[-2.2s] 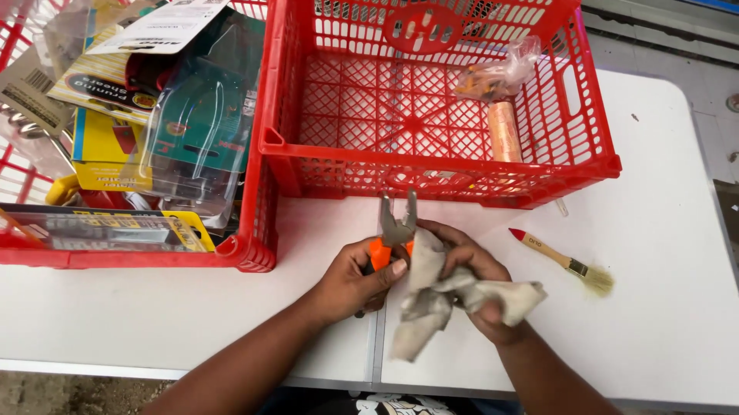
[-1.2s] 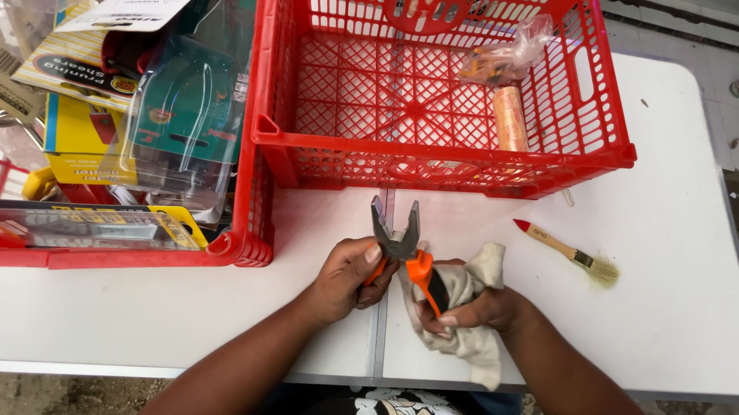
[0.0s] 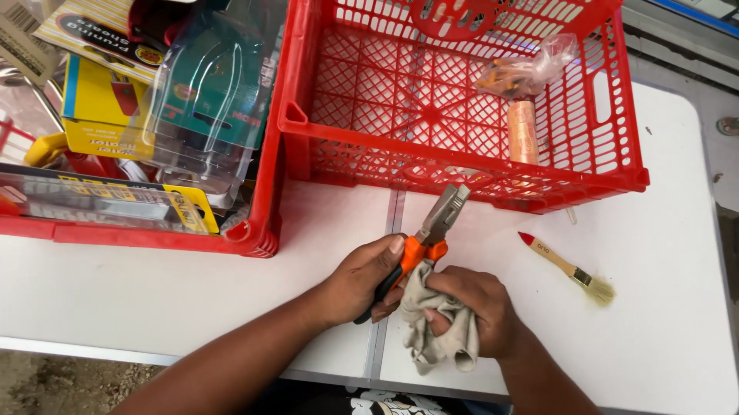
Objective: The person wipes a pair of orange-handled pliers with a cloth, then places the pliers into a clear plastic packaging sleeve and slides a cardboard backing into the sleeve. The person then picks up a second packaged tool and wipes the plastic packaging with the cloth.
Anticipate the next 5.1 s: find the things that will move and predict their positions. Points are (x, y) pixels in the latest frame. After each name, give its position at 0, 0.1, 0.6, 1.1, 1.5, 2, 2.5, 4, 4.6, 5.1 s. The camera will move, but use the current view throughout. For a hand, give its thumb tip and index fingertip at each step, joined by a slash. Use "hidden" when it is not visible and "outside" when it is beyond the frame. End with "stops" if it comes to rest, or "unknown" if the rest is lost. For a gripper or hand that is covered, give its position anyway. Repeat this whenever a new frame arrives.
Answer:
orange-handled pliers: (423, 247) (424, 245) (425, 240) (423, 236) (435, 244) (429, 254) (429, 259) (443, 251) (443, 251) (435, 256)
grey-beige cloth: (441, 319) (456, 301) (457, 294) (469, 306) (454, 343) (465, 298) (494, 320) (581, 308) (547, 269) (596, 327)
clear plastic packaging sleeve: (208, 98) (208, 98) (208, 98) (208, 98) (208, 98) (208, 98) (208, 98) (449, 118) (457, 155) (456, 158)
left hand: (401, 242)/(413, 276) (402, 240)/(406, 275) (395, 238)/(394, 268) (397, 234)/(394, 264) (407, 246)/(402, 269) (407, 245)/(414, 278) (402, 296)/(395, 288) (362, 202)/(402, 177) (361, 229)/(414, 202) (391, 257)/(431, 178)
right hand: (424, 311)/(425, 289) (449, 295)/(465, 270) (432, 291)/(442, 259) (433, 303)/(439, 278) (410, 364)/(408, 337) (415, 295)/(437, 242) (458, 277)/(457, 242) (514, 262)/(527, 213) (530, 280)/(555, 220) (393, 291)/(458, 233)

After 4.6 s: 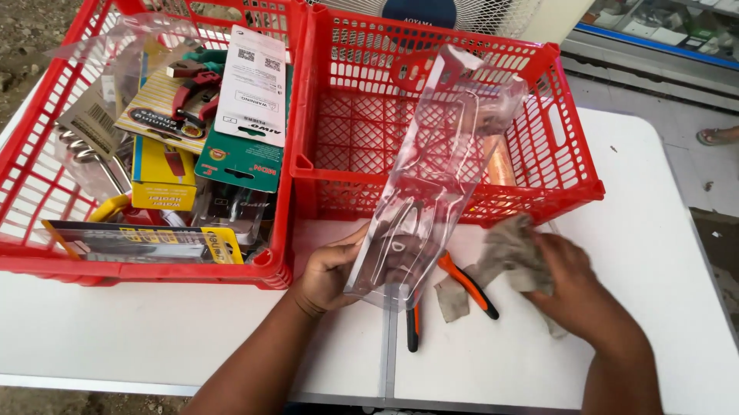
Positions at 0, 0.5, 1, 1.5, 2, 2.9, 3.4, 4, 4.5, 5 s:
orange-handled pliers: (431, 263) (428, 272) (435, 277) (529, 256) (444, 217) (436, 216) (427, 214) (429, 218) (418, 217) (403, 271)
grey-beige cloth: (508, 263) (501, 277) stops
clear plastic packaging sleeve: (433, 184) (429, 185) (408, 174) (446, 190) (434, 207) (433, 210) (427, 211) (429, 213) (428, 208) (421, 291)
left hand: (361, 250)/(404, 226) (385, 266)/(413, 204) (383, 263)/(400, 188) (411, 274)/(421, 212) (420, 280)/(424, 213) (400, 264)/(431, 230) (416, 285)/(427, 225) (425, 289)/(434, 230) (427, 281)/(427, 229) (429, 283)/(432, 243)
right hand: (520, 292)/(533, 235) (397, 312)/(448, 253) (434, 307)/(446, 257) (529, 286)/(548, 233) (437, 251)/(458, 214) (441, 270)/(461, 203) (443, 260)/(466, 206) (431, 269)/(463, 203) (449, 261)/(463, 210) (315, 187)/(321, 177)

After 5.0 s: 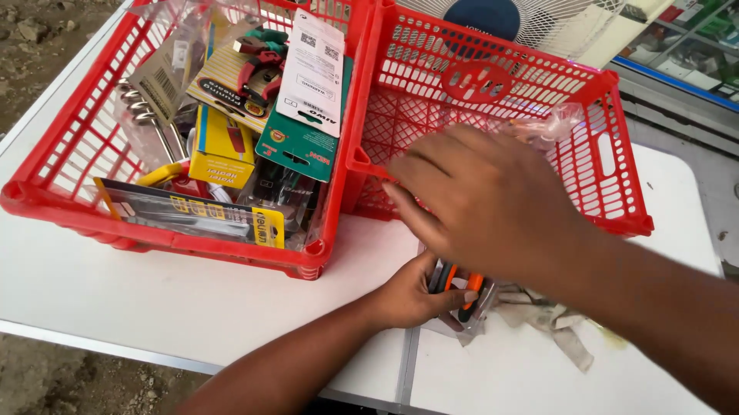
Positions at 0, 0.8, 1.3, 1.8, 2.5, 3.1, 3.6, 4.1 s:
orange-handled pliers: (460, 280) (484, 246) (483, 242) (471, 244) (469, 241) stops
clear plastic packaging sleeve: (460, 302) (488, 242) (488, 232) (477, 236) (476, 230) stops
green and white cardboard backing: (300, 143) (322, 18) hidden hidden outside (593, 223) (660, 193) (677, 194)
right hand: (392, 183)/(401, 173) (374, 13)/(391, 31) unknown

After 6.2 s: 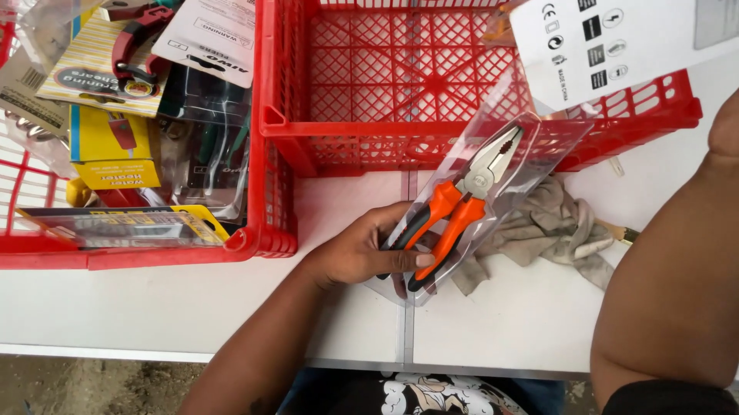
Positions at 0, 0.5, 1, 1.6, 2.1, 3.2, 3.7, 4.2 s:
orange-handled pliers: (455, 206) (453, 212) (455, 220) (431, 219) (406, 243) hidden hidden hidden
clear plastic packaging sleeve: (471, 190) (470, 195) (469, 207) (443, 206) (419, 235) (453, 209) (480, 184) (520, 137)
green and white cardboard backing: hidden hidden (653, 60) (549, 77) (519, 103) (465, 193) (489, 172) (541, 128)
left hand: (433, 270)/(451, 222) (423, 267)/(442, 227) (422, 268)/(433, 249) (381, 242)/(430, 218) (389, 198)/(424, 243) (399, 206)/(451, 220) (394, 210)/(452, 217) (383, 214)/(391, 164)

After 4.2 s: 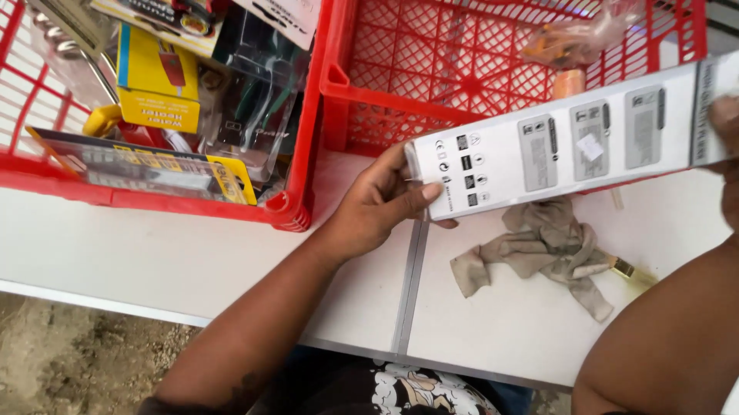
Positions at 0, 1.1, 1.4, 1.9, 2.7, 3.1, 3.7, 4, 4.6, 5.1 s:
orange-handled pliers: hidden hidden hidden hidden hidden (452, 280) (492, 270) (493, 283) (420, 255) (418, 247)
grey-beige cloth: (543, 246) (543, 246) (543, 246) (543, 246) (543, 246) (543, 246) (543, 246) (543, 246) (538, 248) (435, 284)
clear plastic packaging sleeve: (560, 146) (427, 307) (431, 327) (434, 320) (422, 281) (454, 280) (484, 268) (494, 272) (423, 253) (429, 240)
green and white cardboard backing: (583, 141) (437, 310) (442, 333) (442, 325) (429, 283) (468, 294) (488, 265) (502, 263) (426, 248) (431, 236)
left hand: (433, 194)/(444, 148) (337, 278)/(327, 249) (338, 278)/(334, 253) (339, 273)/(339, 245) (333, 263)/(330, 240) (348, 285)/(340, 281) (400, 327)/(387, 337) (415, 339)/(423, 292) (424, 299)/(411, 267) (421, 305)/(413, 268)
right hand: (704, 112)/(697, 103) (526, 363)/(514, 335) (548, 409)/(519, 361) (537, 384)/(515, 358) (522, 317)/(519, 309) (547, 311)/(558, 297) (576, 241)/(582, 195) (567, 226)/(569, 177) (509, 273)/(525, 227) (452, 312)/(452, 297)

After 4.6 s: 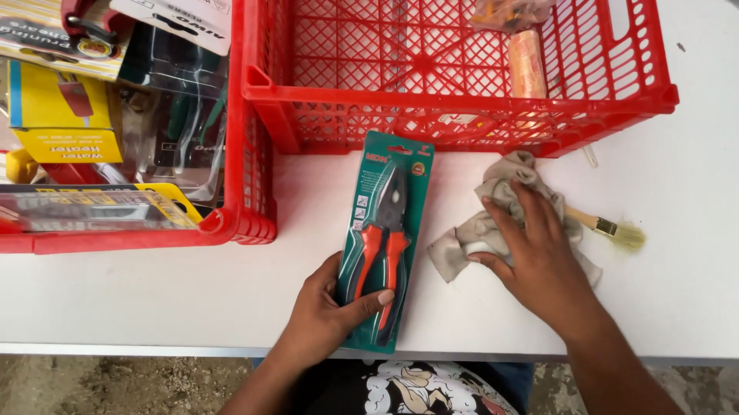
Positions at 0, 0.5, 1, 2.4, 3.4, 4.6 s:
orange-handled pliers: (382, 247) (380, 239) (387, 246) (396, 227) (413, 240) (407, 239)
grey-beige cloth: (508, 219) (404, 274) (436, 213) (375, 259) (381, 315) (448, 195)
clear plastic packaging sleeve: (385, 244) (390, 230) (385, 243) (399, 221) (415, 225) (407, 232)
green and white cardboard backing: (387, 239) (392, 226) (386, 238) (400, 217) (417, 220) (407, 226)
left hand: (389, 293)/(378, 260) (389, 299)/(380, 261) (391, 296)/(381, 262) (387, 310)/(381, 267) (364, 249)/(393, 270) (367, 264)/(381, 286)
right hand: (480, 249)/(488, 200) (423, 300)/(419, 286) (435, 206)/(437, 194) (391, 310)/(379, 293) (397, 366)/(389, 353) (451, 159)/(444, 144)

